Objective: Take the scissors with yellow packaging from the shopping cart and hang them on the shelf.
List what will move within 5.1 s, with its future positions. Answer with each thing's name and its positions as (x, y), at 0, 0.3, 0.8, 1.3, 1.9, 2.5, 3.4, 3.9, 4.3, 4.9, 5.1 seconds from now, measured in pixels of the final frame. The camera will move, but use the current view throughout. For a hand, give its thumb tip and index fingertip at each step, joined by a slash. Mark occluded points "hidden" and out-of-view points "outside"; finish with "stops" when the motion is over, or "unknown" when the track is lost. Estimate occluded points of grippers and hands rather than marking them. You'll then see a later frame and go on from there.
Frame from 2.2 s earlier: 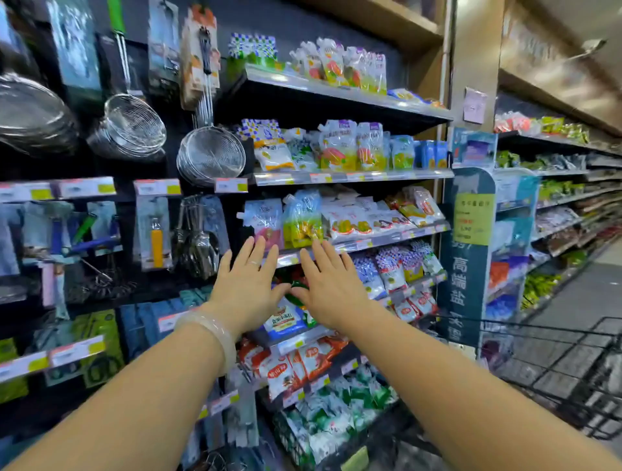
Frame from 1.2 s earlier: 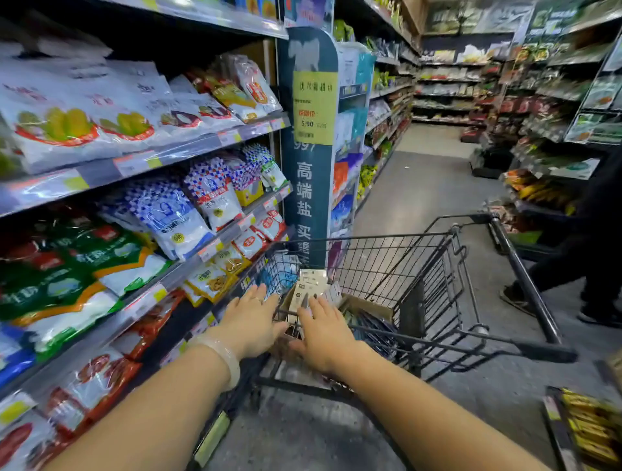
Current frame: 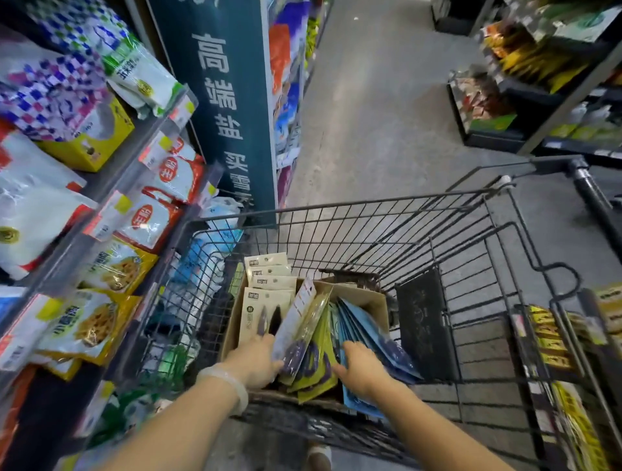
scissors in yellow packaging: (305, 335) (305, 335) (313, 328) (314, 332) (325, 314) (263, 322) hidden hidden hidden hidden hidden
scissors in yellow packaging: hidden hidden hidden hidden (294, 320) (214, 336) hidden hidden hidden hidden hidden
left hand: (282, 359)/(273, 341) (280, 349)/(269, 335) (294, 347)/(292, 344) (294, 353)/(295, 347) (302, 301)/(291, 317) (219, 345)/(224, 342) unknown
right hand: (330, 360)/(342, 346) (323, 349)/(330, 341) (316, 329)/(324, 325) (316, 327)/(322, 331) (338, 309)/(332, 304) (277, 316)/(283, 315) unknown

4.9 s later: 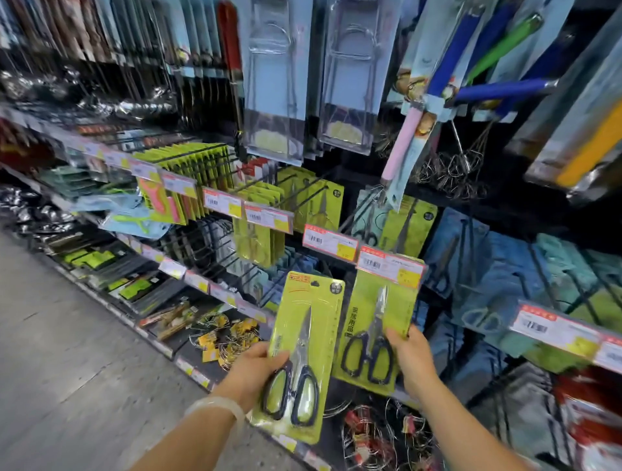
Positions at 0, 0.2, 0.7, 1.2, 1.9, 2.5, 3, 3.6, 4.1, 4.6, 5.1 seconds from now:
scissors in yellow packaging: (377, 321) (371, 314) (378, 240) stops
scissors in yellow packaging: (300, 354) (298, 349) (312, 350) (335, 358) (330, 354) (326, 349) (325, 346) (322, 346) (317, 354) (316, 361) (323, 347)
left hand: (291, 356)/(285, 354) (287, 343)/(285, 348) (303, 340)/(299, 338) (310, 346)/(309, 348) (302, 348)/(303, 342) (302, 344)/(301, 339) (302, 341)/(301, 339) (304, 330)/(301, 330) (308, 309)/(307, 313) (310, 308)/(297, 326) (308, 318)/(311, 325)
right hand: (386, 329)/(386, 328) (384, 317)/(392, 316) (354, 319)/(357, 334) (344, 355)/(348, 350) (341, 354)/(343, 346) (333, 351)/(335, 345) (331, 352)/(331, 346) (333, 348)/(332, 340) (326, 353)/(324, 346) (325, 356)/(344, 346) (331, 348)/(332, 341)

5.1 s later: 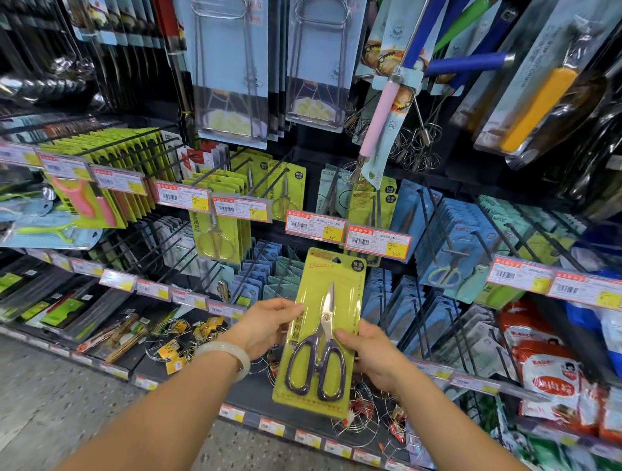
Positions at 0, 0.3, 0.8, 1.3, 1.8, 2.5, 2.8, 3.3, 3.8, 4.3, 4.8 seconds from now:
scissors in yellow packaging: (323, 331) (328, 325) (322, 331) (319, 328) (321, 317) (328, 314) (330, 310) (336, 307) (345, 310) (353, 317) (351, 318)
left hand: (304, 306)/(306, 312) (299, 338)/(299, 342) (297, 324)/(297, 319) (292, 324)/(287, 324) (294, 331)/(290, 331) (304, 348)/(298, 349) (299, 376)/(294, 354) (305, 357)/(297, 357) (315, 334)/(318, 334) (323, 339)/(324, 340) (320, 334)/(320, 343)
right hand: (330, 330)/(328, 323) (335, 325)/(331, 320) (330, 327)/(328, 322) (325, 323)/(323, 318) (324, 308)/(326, 306) (337, 305)/(336, 302) (338, 303)/(340, 302) (341, 297)/(350, 297) (353, 302)/(356, 296) (360, 314)/(358, 308) (355, 318)/(354, 311)

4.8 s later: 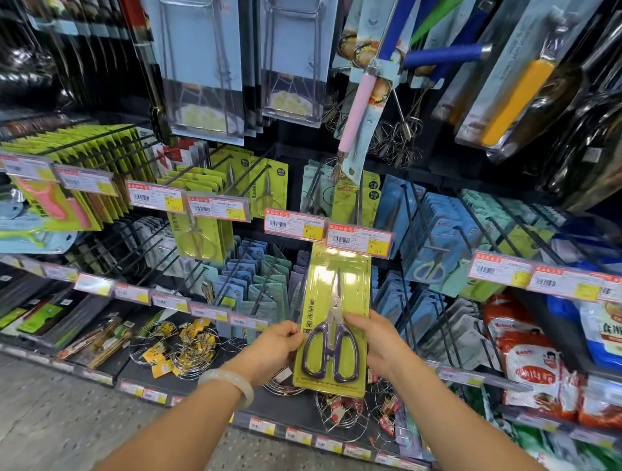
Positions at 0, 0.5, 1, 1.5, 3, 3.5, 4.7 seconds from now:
scissors in yellow packaging: (334, 318) (338, 315) (326, 300) (323, 298) (342, 312) (339, 292) (348, 232)
left hand: (303, 335)/(303, 344) (304, 331)/(310, 338) (298, 318)/(306, 319) (289, 322)/(297, 317) (319, 310)/(320, 309) (314, 285)/(316, 285) (383, 344)/(367, 310)
right hand: (338, 318)/(337, 311) (334, 309)/(336, 310) (329, 324)/(328, 318) (326, 298)/(334, 303) (362, 297)/(360, 313) (357, 286)/(356, 298) (400, 340)/(413, 329)

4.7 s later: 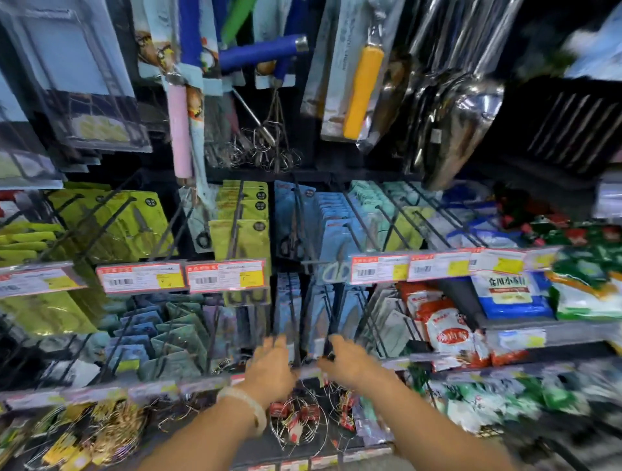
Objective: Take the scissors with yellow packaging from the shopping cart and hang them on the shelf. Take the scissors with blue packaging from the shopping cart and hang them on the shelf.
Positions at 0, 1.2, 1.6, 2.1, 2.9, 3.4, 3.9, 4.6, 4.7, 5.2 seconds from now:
scissors in yellow packaging: hidden hidden hidden hidden outside outside outside outside outside (339, 455)
left hand: (301, 368)/(281, 334) outside outside outside outside outside outside outside outside outside
right hand: (316, 358)/(330, 339) outside outside outside outside outside outside outside outside outside/(348, 450)

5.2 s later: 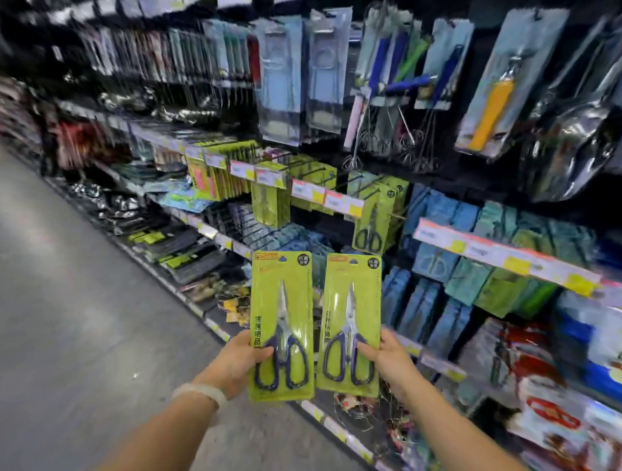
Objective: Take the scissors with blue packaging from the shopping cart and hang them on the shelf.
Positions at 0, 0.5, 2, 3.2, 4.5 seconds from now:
scissors in yellow packaging: (282, 325) (282, 273) (293, 259) (332, 250) (338, 254)
scissors in yellow packaging: (350, 324) (337, 253) (337, 250) (357, 192) (357, 192)
left hand: (271, 353)/(280, 341) (268, 289)/(276, 282) (278, 267)/(283, 258) (322, 248)/(324, 246) (328, 247)/(329, 248)
right hand: (354, 344)/(357, 330) (336, 261)/(344, 257) (330, 263)/(335, 261) (342, 251)/(345, 246) (349, 254)/(353, 250)

